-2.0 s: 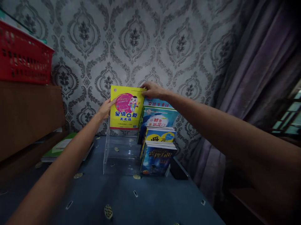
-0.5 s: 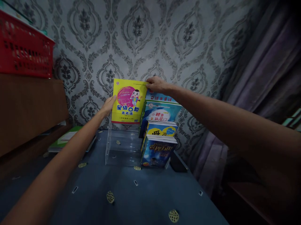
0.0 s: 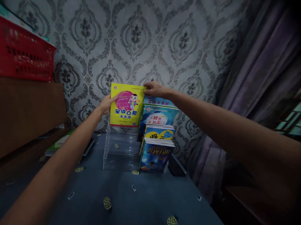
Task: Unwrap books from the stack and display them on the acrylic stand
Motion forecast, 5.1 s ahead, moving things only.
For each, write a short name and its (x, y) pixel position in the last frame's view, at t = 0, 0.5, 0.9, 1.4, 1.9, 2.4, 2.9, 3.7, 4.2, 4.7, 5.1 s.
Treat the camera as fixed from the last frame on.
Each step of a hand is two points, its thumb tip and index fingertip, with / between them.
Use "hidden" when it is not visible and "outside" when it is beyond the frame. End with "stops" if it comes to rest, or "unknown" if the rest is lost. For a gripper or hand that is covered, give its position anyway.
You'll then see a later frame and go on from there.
left hand: (120, 95)/(121, 95) (118, 94)/(120, 96) (124, 85)/(119, 79) (142, 94)/(140, 91) (145, 94)/(141, 88) (145, 94)/(141, 89) (142, 93)/(140, 90) (134, 92)/(131, 84) (118, 86)/(111, 80) (117, 101)/(118, 107) (117, 100)/(120, 106)
right hand: (144, 93)/(143, 93) (150, 89)/(145, 89) (147, 92)/(144, 89) (157, 90)/(152, 84) (171, 98)/(170, 94) (163, 96)/(163, 88) (148, 94)/(146, 90) (146, 95)/(145, 89) (144, 93)/(143, 86) (140, 93)/(141, 92) (141, 92)/(141, 92)

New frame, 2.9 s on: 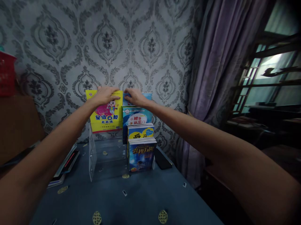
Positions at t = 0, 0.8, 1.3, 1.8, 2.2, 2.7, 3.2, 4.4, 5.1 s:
green picture puzzle book: (26, 165) (26, 165) (26, 165) (26, 165) (26, 165) (26, 165) (26, 165) (48, 160) (46, 163)
left hand: (119, 97)/(117, 94) (111, 97)/(108, 90) (94, 92)/(86, 87) (95, 108)/(98, 114) (95, 106)/(100, 112) (92, 108)/(98, 114) (89, 107)/(95, 113) (61, 170)/(57, 164) (56, 173)/(56, 168)
right hand: (126, 97)/(123, 94) (124, 98)/(122, 92) (121, 96)/(120, 90) (118, 97)/(119, 96) (118, 96)/(119, 96) (119, 92)/(118, 93) (128, 83)/(125, 88) outside outside

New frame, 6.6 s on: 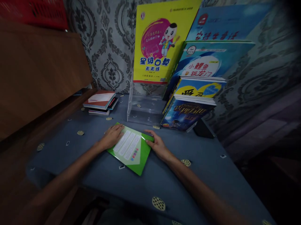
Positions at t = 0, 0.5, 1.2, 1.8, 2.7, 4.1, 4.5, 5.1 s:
green picture puzzle book: (129, 147) (134, 147) (135, 146) (133, 143) (132, 146) (138, 146) (136, 155) (127, 151)
left hand: (123, 134)/(125, 128) (122, 132)/(123, 127) (121, 131)/(123, 127) (117, 124)/(119, 121) (119, 129)/(120, 123) (149, 179)/(150, 171) (129, 184)/(132, 186) (125, 147)/(125, 143)
right hand: (144, 140)/(143, 132) (134, 144)/(130, 139) (148, 147)/(149, 137) (114, 159)/(107, 157) (123, 136)/(119, 130) (154, 140)/(148, 139) (146, 153)/(145, 157) (152, 144)/(147, 145)

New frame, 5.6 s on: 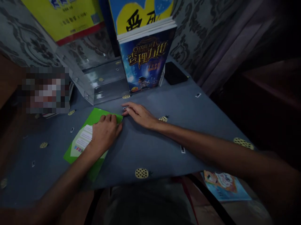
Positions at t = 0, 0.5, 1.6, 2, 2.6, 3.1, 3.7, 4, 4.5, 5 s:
left hand: (120, 123)/(114, 122) (118, 120)/(116, 123) (115, 119)/(117, 122) (116, 119)/(117, 122) (117, 120)/(118, 122) (119, 121)/(118, 121) (119, 122)/(117, 122) (116, 121)/(117, 123) (101, 136)/(106, 128) (99, 138)/(98, 128)
right hand: (126, 109)/(119, 106) (126, 108)/(120, 105) (126, 109)/(119, 106) (125, 108)/(120, 106) (126, 108)/(120, 106) (125, 109)/(119, 106) (124, 118)/(118, 117) (127, 112)/(119, 109) (124, 123)/(117, 119) (105, 119)/(103, 113)

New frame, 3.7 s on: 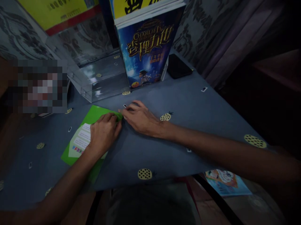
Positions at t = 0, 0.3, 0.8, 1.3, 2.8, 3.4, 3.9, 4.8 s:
green picture puzzle book: (91, 140) (90, 141) (93, 143) (92, 139) (91, 146) stops
left hand: (119, 121)/(117, 121) (116, 119)/(117, 122) (100, 136)/(105, 127) (98, 138)/(97, 128) (114, 158)/(117, 151) (113, 158)/(117, 151) stops
right hand: (124, 116)/(118, 115) (127, 110)/(118, 107) (124, 121)/(117, 117) (104, 118)/(102, 111) (115, 140)/(107, 139) (115, 140)/(107, 140) (114, 142)/(107, 142) (113, 150)/(110, 153)

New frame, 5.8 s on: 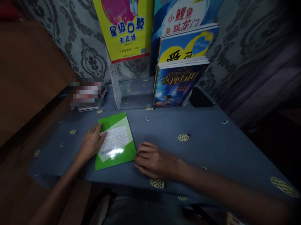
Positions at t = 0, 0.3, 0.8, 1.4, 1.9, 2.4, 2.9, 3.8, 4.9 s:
green picture puzzle book: (114, 140) (115, 138) (122, 132) (123, 128) (137, 116) (144, 138) (125, 141) (124, 144) (127, 142)
left hand: (106, 132)/(103, 124) (102, 125)/(98, 119) (111, 120)/(107, 122) (114, 123)/(115, 118) (124, 118)/(127, 108) (120, 135)/(125, 136) (114, 135)/(115, 138) (144, 135)/(138, 131) (151, 133)/(149, 134)
right hand: (135, 164)/(139, 167) (135, 164)/(139, 167) (136, 166)/(142, 169) (135, 165)/(142, 170) (135, 156)/(140, 160) unknown

